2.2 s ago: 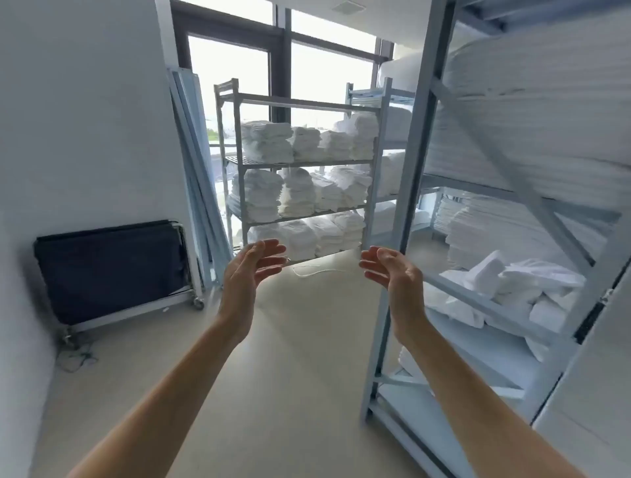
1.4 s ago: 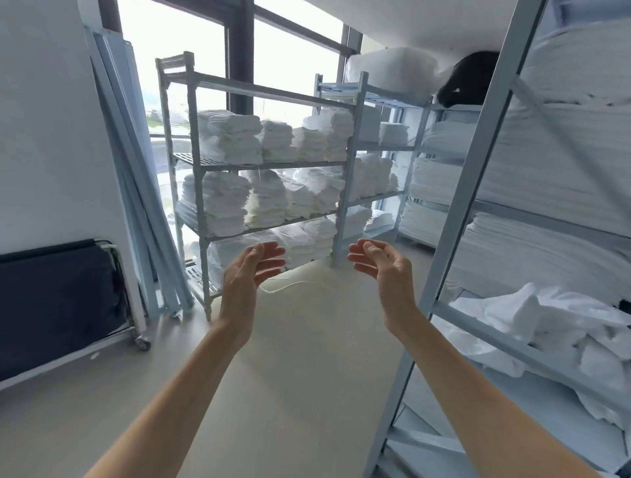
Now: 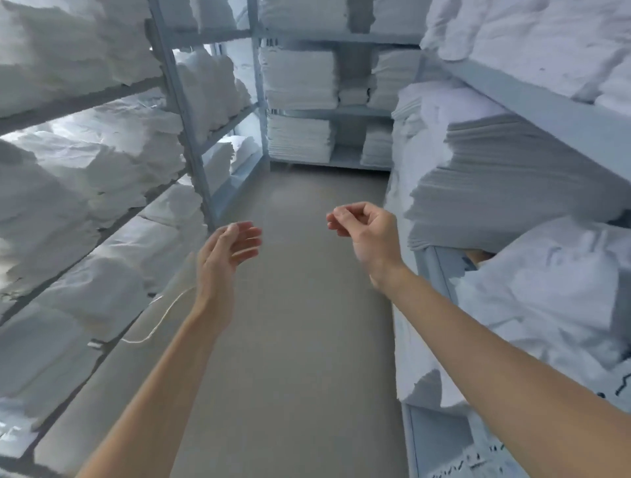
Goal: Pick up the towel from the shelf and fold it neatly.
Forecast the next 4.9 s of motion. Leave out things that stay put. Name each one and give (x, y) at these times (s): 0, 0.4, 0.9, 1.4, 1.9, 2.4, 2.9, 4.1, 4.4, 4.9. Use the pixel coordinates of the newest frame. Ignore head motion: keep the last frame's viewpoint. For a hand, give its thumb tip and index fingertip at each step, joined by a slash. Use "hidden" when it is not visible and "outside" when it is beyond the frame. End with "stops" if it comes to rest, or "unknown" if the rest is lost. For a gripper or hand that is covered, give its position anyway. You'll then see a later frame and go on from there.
white hand towel: (547, 340) (547, 340) (547, 340) (547, 340) (547, 340) (503, 372) (517, 371) (535, 295) (506, 282) (435, 298)
left hand: (232, 231)/(253, 228) (331, 186)/(345, 189) (444, 196)/(451, 203) (501, 225)/(504, 235) (519, 246)/(522, 250) (516, 266)/(519, 269) (501, 289)/(502, 294) (552, 220)/(564, 231) (532, 187)/(539, 206) (418, 210)/(441, 253)
right hand: (338, 209)/(336, 214) (393, 187)/(390, 195) (486, 212)/(474, 217) (533, 255)/(528, 256) (569, 278)/(625, 286) (507, 321)/(539, 340) (498, 342)/(509, 349) (581, 264)/(568, 263) (529, 261)/(513, 242) (444, 247)/(458, 255)

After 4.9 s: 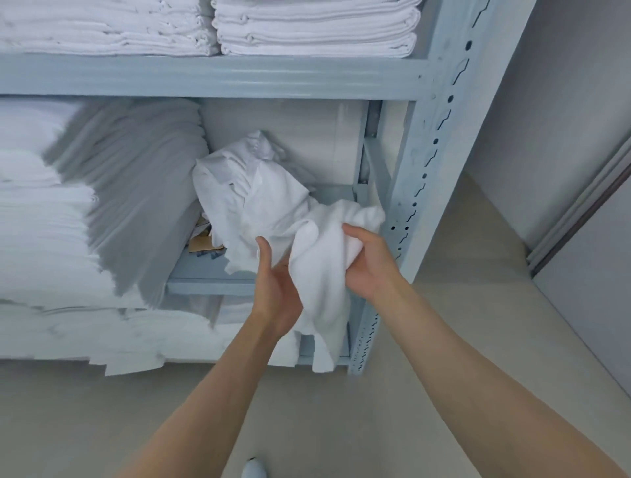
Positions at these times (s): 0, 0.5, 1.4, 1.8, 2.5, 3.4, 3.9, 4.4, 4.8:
white hand towel: (323, 271) (311, 394) (223, 456) (300, 473) outside (282, 450) (295, 455) (292, 455) (298, 446)
left hand: (271, 236)/(318, 239) (254, 274)/(278, 275) (187, 323)/(230, 323) (234, 327)/(245, 319) (196, 313)/(209, 312) (169, 341)/(184, 317) (166, 335)/(175, 322) (184, 342)/(180, 342) (201, 372)/(186, 361)
right hand: (335, 228)/(327, 225) (365, 244)/(326, 261) (316, 339)/(282, 342) (370, 329)/(332, 331) (404, 345)/(367, 349) (410, 351)/(423, 345) (424, 345)/(439, 337) (451, 348)/(450, 347) (459, 338)/(456, 340)

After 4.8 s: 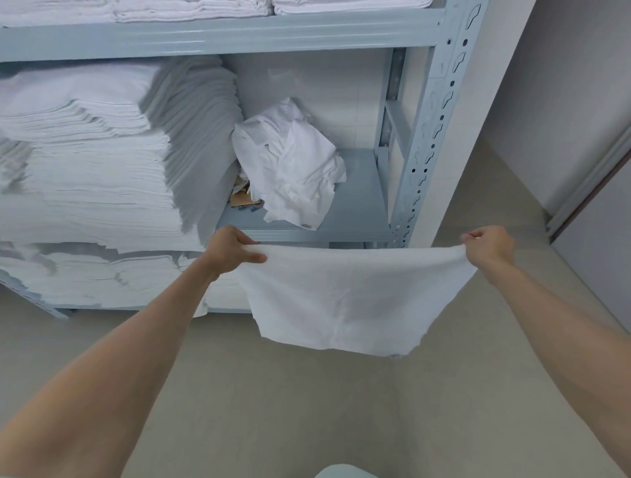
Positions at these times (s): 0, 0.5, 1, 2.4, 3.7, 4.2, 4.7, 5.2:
white hand towel: (345, 296) (339, 295) (338, 285) (335, 291) (319, 280) (324, 269) (315, 277) (331, 246)
left hand: (269, 258)/(255, 254) (263, 246)/(250, 245) (261, 232)/(244, 242) (356, 248)/(336, 246) (286, 239)/(292, 228) (314, 214)/(312, 201) (300, 264)/(296, 248) (316, 236)/(325, 244)
right hand: (467, 238)/(465, 242) (424, 254)/(435, 251) (430, 246)/(435, 254) (353, 244)/(341, 253) (401, 233)/(384, 225) (321, 236)/(324, 227) (297, 205)/(299, 209) (331, 166)/(341, 178)

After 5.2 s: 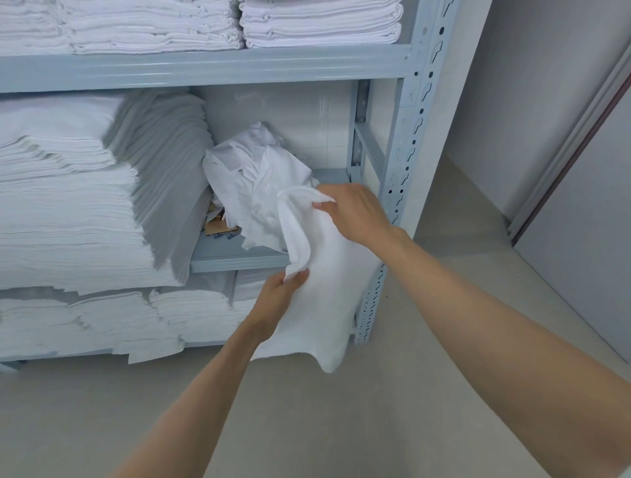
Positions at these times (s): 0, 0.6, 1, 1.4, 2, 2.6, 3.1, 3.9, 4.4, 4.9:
white hand towel: (323, 281) (316, 320) (302, 315) (323, 300) (327, 301) (330, 305) (335, 291) (330, 310) (332, 278) (309, 272)
left hand: (307, 271)/(316, 277) (280, 243)/(299, 248) (248, 266)/(245, 271) (276, 267)/(275, 252) (291, 259)/(290, 247) (291, 276)/(282, 264) (275, 235)/(278, 242) (286, 289)/(291, 292) (272, 250)/(278, 234) (260, 267)/(270, 265)
right hand: (318, 199)/(329, 212) (343, 287)/(339, 314) (358, 252)/(357, 272) (356, 254)/(352, 254) (367, 240)/(371, 242) (375, 277)/(373, 269) (413, 224)/(370, 256) (373, 287)/(363, 284) (382, 250)/(374, 243) (390, 231)/(351, 252)

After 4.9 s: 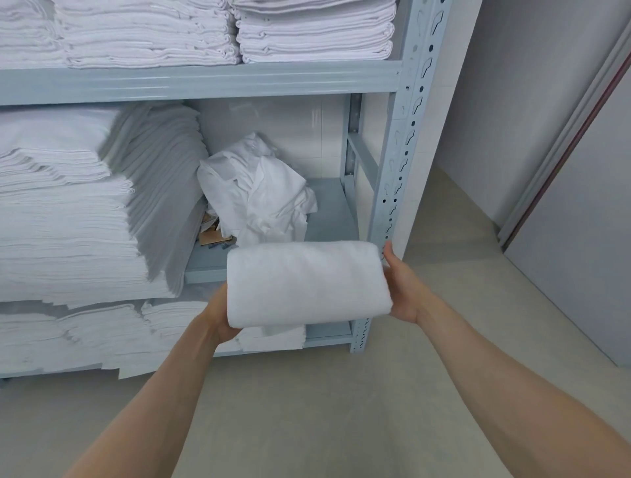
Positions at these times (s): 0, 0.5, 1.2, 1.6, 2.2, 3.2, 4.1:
white hand towel: (308, 283) (302, 285) (327, 257) (325, 232) (325, 237) stops
left hand: (258, 278)/(268, 276) (250, 266)/(266, 273) (301, 253)/(287, 243) (298, 232)/(288, 222) (321, 249)/(319, 231) (250, 184)/(244, 182) (248, 154)/(236, 144)
right hand: (386, 241)/(348, 262) (345, 273)/(340, 272) (358, 255)/(360, 256) (347, 232)/(354, 228) (339, 240)/(338, 226) (293, 189)/(292, 179) (247, 128)/(249, 127)

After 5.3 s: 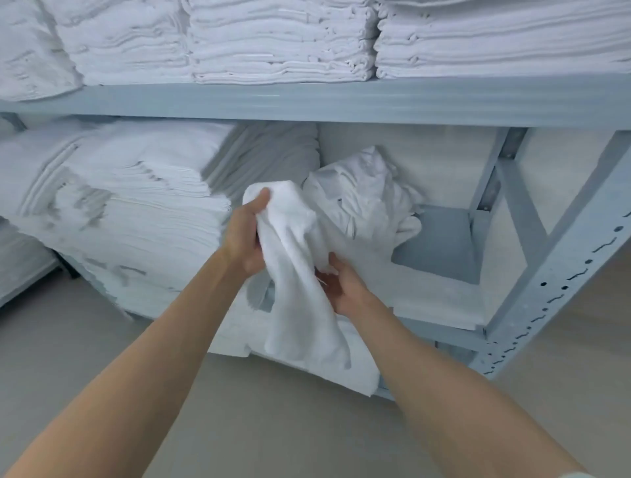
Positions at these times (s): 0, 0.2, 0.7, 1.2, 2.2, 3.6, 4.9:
white hand towel: (429, 294) (429, 294) (429, 294) (423, 305) (434, 301) (423, 304) (423, 304)
white hand towel: (298, 271) (279, 302) (276, 331) (306, 333) (372, 326) (280, 389) (332, 397)
left hand: (269, 194)/(294, 205) (227, 220)/(258, 230) (256, 272)/(275, 282) (305, 267)/(313, 273) (382, 292)/(381, 288) (227, 320)/(247, 322) (227, 350)/(228, 321)
right hand: (322, 253)/(312, 265) (300, 248)/(295, 242) (290, 268)/(292, 279) (354, 316)/(358, 306) (412, 313)/(403, 289) (305, 348)/(312, 352) (493, 360)/(504, 334)

